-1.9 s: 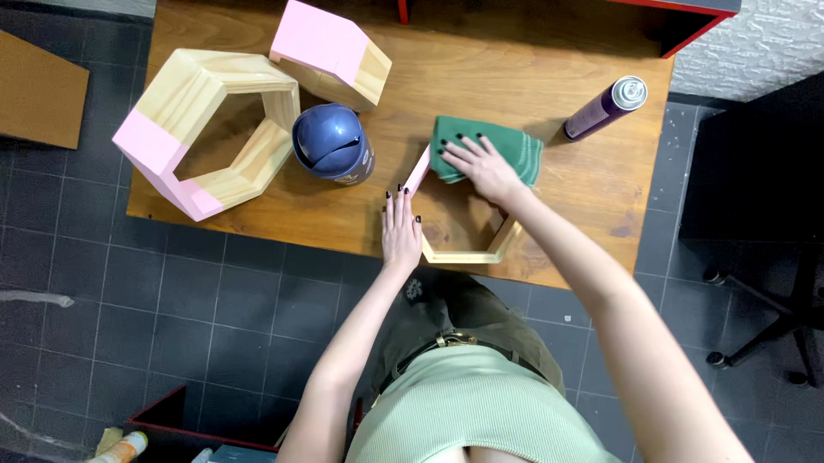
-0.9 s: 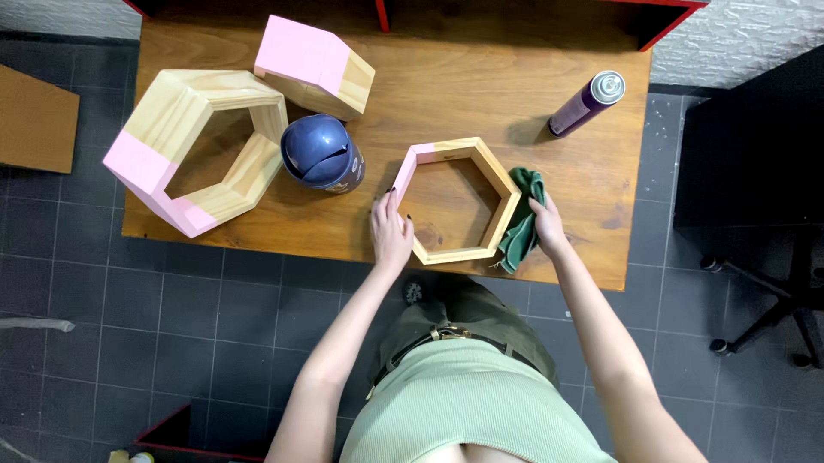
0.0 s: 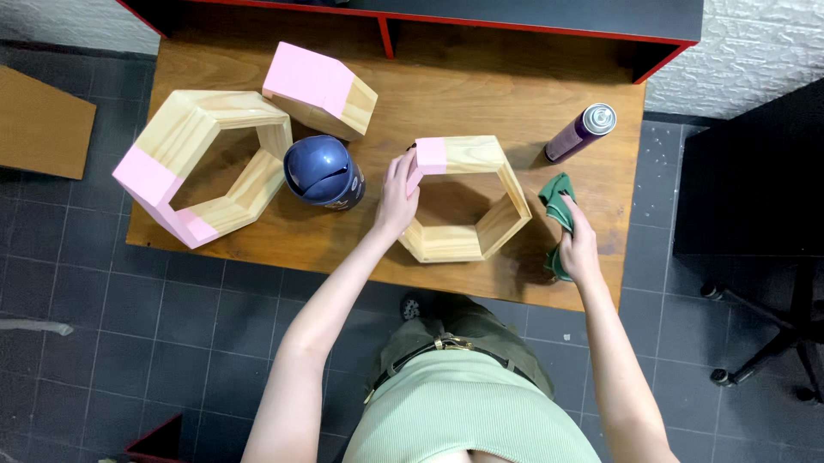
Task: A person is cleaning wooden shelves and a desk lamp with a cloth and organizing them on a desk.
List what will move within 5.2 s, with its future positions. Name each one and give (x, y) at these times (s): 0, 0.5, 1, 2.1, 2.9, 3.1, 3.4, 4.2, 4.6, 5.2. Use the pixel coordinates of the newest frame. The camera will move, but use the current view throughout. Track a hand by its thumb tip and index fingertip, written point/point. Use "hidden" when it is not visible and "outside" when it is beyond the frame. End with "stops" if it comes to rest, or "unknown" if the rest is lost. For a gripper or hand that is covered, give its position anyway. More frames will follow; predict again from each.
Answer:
medium pink and wood hexagonal shelf: (463, 198) (451, 200) (444, 205) (445, 207) (445, 199) (449, 201) (455, 201) (443, 199) (399, 185) outside
green cloth: (558, 219) (554, 196) (483, 174) (443, 194) (512, 240) (529, 248) (539, 262) (526, 262) stops
left hand: (413, 187)/(414, 147) (405, 217)/(412, 191) (400, 229)/(394, 186) (392, 227)/(365, 196) (397, 234)/(364, 198) (406, 232)/(370, 184) (418, 231)/(392, 176) (397, 237)/(379, 189) (355, 235)/(310, 168) outside
right hand: (566, 225)/(562, 196) (565, 217)/(555, 184) (495, 208)/(464, 177) (400, 234)/(384, 217) (510, 267)/(499, 257) (511, 268)/(500, 257) (502, 266)/(515, 235) (490, 208)/(487, 170) (462, 170)/(443, 122) outside

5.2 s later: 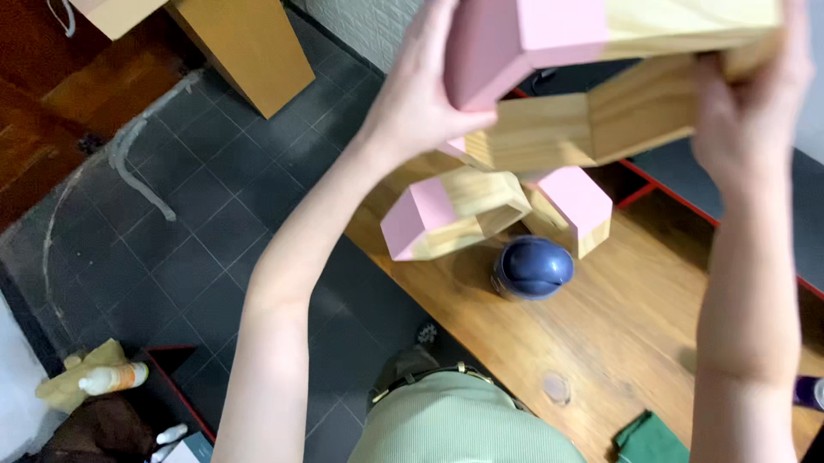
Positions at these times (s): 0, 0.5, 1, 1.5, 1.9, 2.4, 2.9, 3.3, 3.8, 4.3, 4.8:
medium pink and wood hexagonal shelf: (612, 71) (444, 55) (430, 131) (433, 146) (435, 148) (447, 145) stops
small pink and wood hexagonal shelf: (566, 210) (566, 210) (566, 210) (566, 210) (566, 210) (557, 203) (550, 193) (530, 174) (541, 178) stops
black gooseneck clip lamp: (647, 138) (647, 138) (647, 138) (647, 138) (647, 138) (647, 138) (647, 138) (647, 138) (647, 138) (647, 133) (685, 134)
left hand: (495, 110)/outside (405, 98)/(373, 22) (400, 161)/(383, 111) (406, 176)/(390, 129) (409, 175)/(393, 130) (446, 182)/(449, 163) (472, 220)/(491, 195) (469, 218)/(488, 194) (474, 213)/(489, 197) (514, 225)/(531, 218) (559, 241)/(572, 235)
right hand: (708, 56)/outside (499, 68)/outside (467, 142)/(454, 81) (467, 154)/(457, 98) (469, 152)/(459, 99) (552, 191)/(570, 144) (552, 203)/(577, 156) (529, 184)/(552, 140) (616, 154)/(645, 143) (635, 137)/(676, 118) (673, 140)/(714, 124)

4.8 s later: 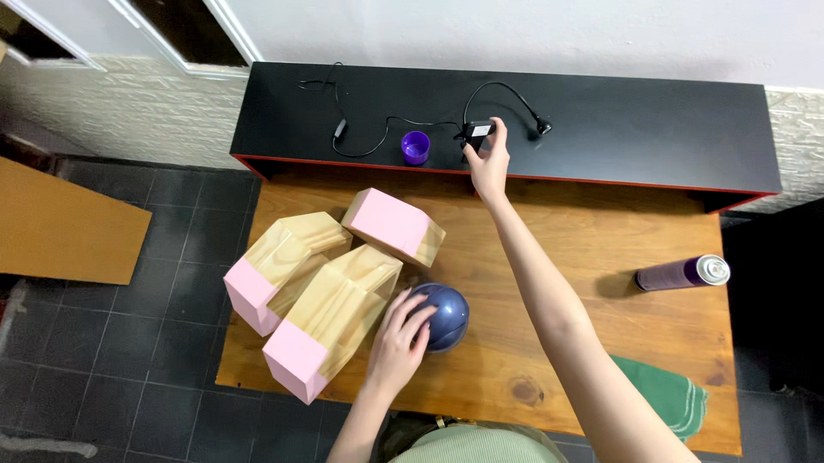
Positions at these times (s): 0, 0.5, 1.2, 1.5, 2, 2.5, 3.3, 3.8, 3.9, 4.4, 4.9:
green cloth: (663, 396) (663, 396) (663, 396) (663, 396) (663, 396) (662, 396) (703, 344) (537, 320) (537, 307) (536, 310) (569, 300)
black gooseneck clip lamp: (476, 131) (559, 182) (566, 285) (539, 303) (548, 323) (530, 325) (528, 345) (619, 328) (621, 320) (606, 318) (519, 345)
purple plastic cap: (415, 147) (415, 147) (495, 224) (503, 233) stops
left hand: (427, 323)/(434, 309) (464, 236)/(455, 211) (529, 219)/(534, 217) (540, 261)/(551, 262) (558, 335)/(552, 301) (541, 337)/(530, 316) (546, 379)/(527, 341) (559, 388)/(540, 340) (557, 384)/(534, 337) (546, 387)/(530, 354) (532, 386)/(517, 350)
right hand: (469, 146)/(489, 118) (542, 202)/(584, 173) (552, 304)/(587, 276) (544, 332)/(561, 305) (546, 347)/(565, 321) (603, 366)/(645, 356) (708, 386)/(739, 364) (540, 368)/(525, 346) (557, 357)/(533, 338) (537, 341)/(522, 326) (577, 316)/(578, 294)

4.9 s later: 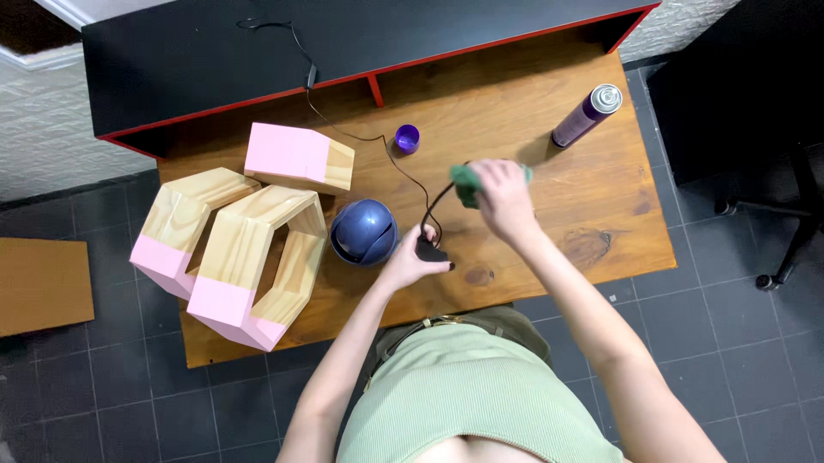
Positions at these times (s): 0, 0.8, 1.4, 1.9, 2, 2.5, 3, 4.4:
green cloth: (479, 183) (508, 223) (482, 176) (485, 207) (484, 207) (470, 198) (480, 195) (505, 186)
black gooseneck clip lamp: (430, 235) (430, 219) (458, 210) (450, 199) (452, 198) (444, 191) (443, 196) (474, 175)
left hand: (451, 268)/(430, 240) (445, 244)/(430, 230) (425, 181)/(430, 181) (442, 193)/(444, 203) (448, 195)/(448, 204) (429, 184)/(432, 195) (430, 190)/(431, 204) (431, 166)/(434, 183)
right hand: (477, 190)/(469, 167) (492, 182)/(494, 192) (535, 138)/(513, 138) (499, 173)/(496, 180) (495, 176)/(493, 181) (475, 198)/(481, 174) (485, 194)/(487, 170) (526, 182)/(528, 167)

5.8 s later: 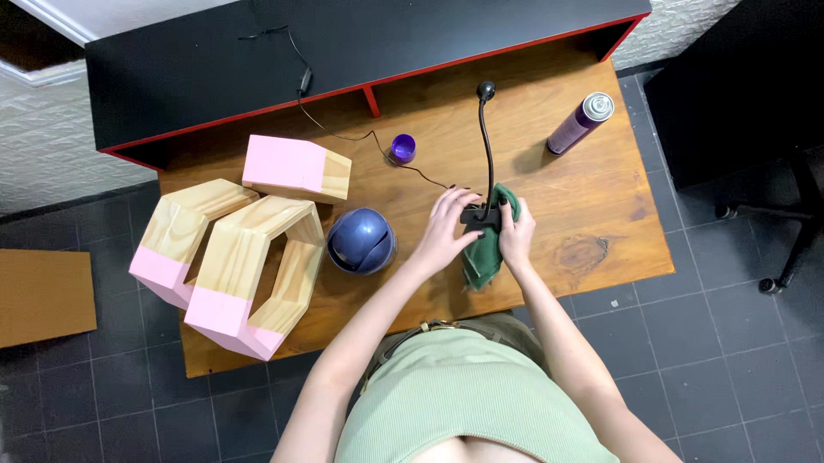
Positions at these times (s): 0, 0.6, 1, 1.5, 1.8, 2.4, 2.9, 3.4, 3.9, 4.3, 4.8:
green cloth: (488, 242) (521, 223) (518, 214) (462, 199) (460, 234) (464, 208) (491, 183) (507, 183) (512, 195) (509, 205) (478, 233)
black gooseneck clip lamp: (484, 206) (472, 201) (495, 181) (534, 186) (533, 224) (481, 247) (449, 257) (443, 249) (439, 253) (434, 253) (401, 232)
left hand: (481, 232)/(479, 195) (475, 230)/(475, 199) (491, 216)/(486, 181) (523, 222)/(524, 183) (517, 260)/(530, 230) (478, 275)/(496, 254) (460, 280)/(463, 255) (467, 268)/(458, 242) (460, 275)/(447, 246) (446, 274)/(424, 254) (457, 226)/(458, 215)
right hand: (505, 195)/(505, 209) (549, 187)/(542, 191) (546, 196)/(534, 190) (522, 186)/(495, 194) (488, 214)/(485, 226) (469, 200)/(470, 201) (492, 169)/(494, 171) (505, 169)/(511, 166) (509, 184)/(517, 177) (503, 192)/(511, 187) (478, 230)/(482, 221)

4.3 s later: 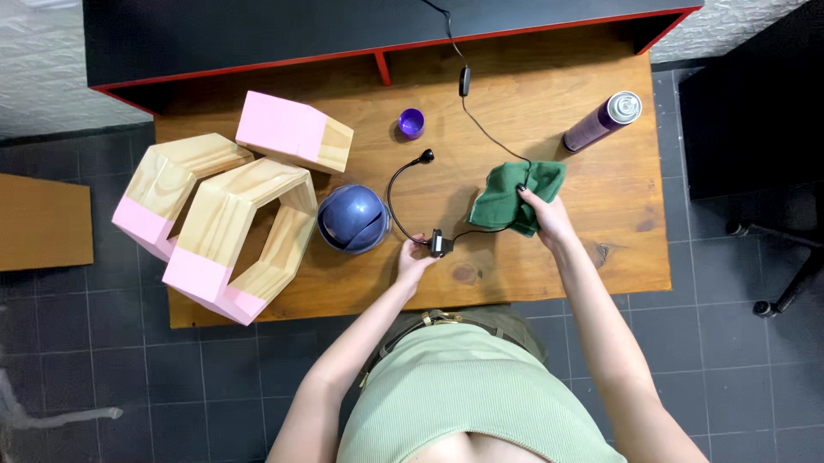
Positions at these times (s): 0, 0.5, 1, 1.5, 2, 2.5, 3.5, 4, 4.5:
green cloth: (515, 197) (478, 222) (475, 227) (468, 214) (483, 177) (488, 175) (464, 191) (471, 175) (419, 177)
black gooseneck clip lamp: (429, 239) (391, 222) stops
left hand: (441, 258)/(421, 234) (458, 212)/(461, 200) (474, 188)/(477, 183) (473, 206)/(471, 194) (475, 240)/(475, 233) (458, 250)/(457, 244) (456, 225)/(462, 217) (440, 243)/(450, 243) (444, 261)/(456, 263)
right hand: (511, 184)/(520, 178) (479, 219)/(485, 210) (524, 204)/(485, 205) (473, 204)/(474, 191) (486, 155)/(489, 156) (487, 152)/(490, 151) (471, 168)/(468, 166) (490, 151)/(472, 162) (424, 151)/(422, 158)

